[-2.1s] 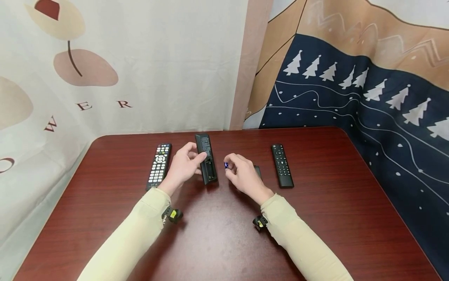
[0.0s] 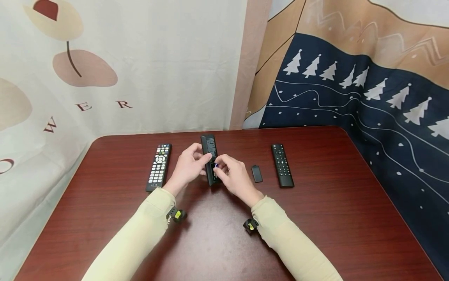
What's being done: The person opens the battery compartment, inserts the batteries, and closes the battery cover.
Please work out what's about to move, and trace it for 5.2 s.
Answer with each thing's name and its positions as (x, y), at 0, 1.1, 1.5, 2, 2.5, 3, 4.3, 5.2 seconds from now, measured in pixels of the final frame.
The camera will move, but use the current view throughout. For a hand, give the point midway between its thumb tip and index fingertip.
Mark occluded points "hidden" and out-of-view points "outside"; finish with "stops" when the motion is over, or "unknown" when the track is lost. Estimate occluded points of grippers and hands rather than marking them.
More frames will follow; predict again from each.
right hand: (209, 166) (206, 165) (205, 165) (205, 165) (210, 165) (214, 164) (222, 167) (221, 171)

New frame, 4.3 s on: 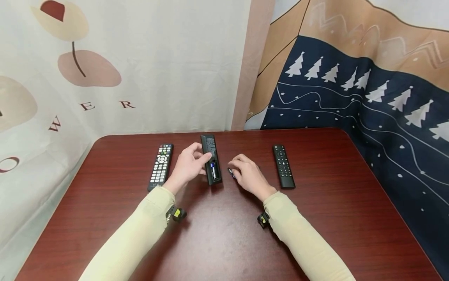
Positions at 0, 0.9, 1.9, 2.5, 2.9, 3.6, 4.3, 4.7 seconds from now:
right hand: (224, 168) (222, 172) (225, 175) (225, 175) (225, 175) (224, 173) (218, 174) (217, 174)

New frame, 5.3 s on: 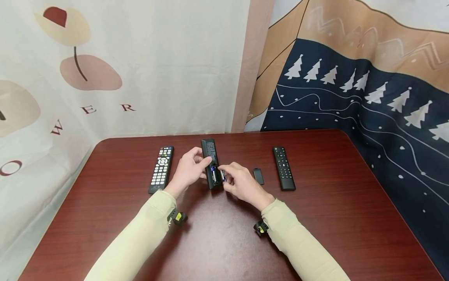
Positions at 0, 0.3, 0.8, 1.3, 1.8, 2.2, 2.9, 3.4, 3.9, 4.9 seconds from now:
right hand: (215, 176) (215, 176) (214, 177) (213, 177) (212, 177) (215, 176) (219, 177) (223, 174) (231, 172) (248, 169)

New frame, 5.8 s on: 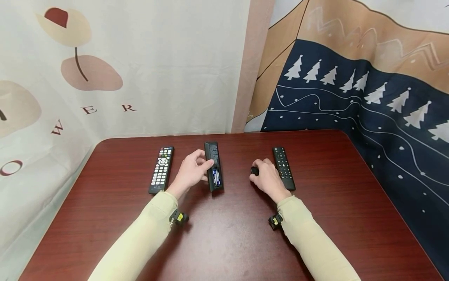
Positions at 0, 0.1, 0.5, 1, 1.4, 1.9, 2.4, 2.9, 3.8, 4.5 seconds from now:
black battery cover: (255, 171) (254, 170) (247, 167) (239, 168) (231, 169) (223, 172) (220, 172) stops
right hand: (246, 171) (245, 169) (239, 166) (230, 167) (223, 170) (215, 172) (213, 172) (212, 173) stops

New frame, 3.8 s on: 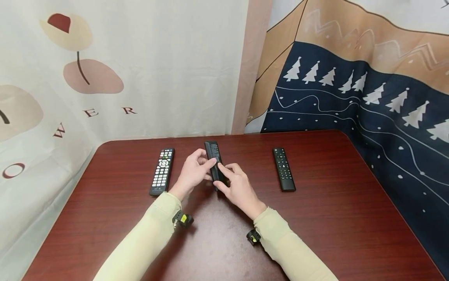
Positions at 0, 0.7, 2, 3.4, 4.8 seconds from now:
black remote control: (215, 165) (215, 163) (193, 161) (157, 163) (142, 174)
left hand: (208, 159) (206, 157) (184, 155) (151, 156) (138, 169)
right hand: (210, 172) (209, 172) (221, 169) (240, 164) (249, 163)

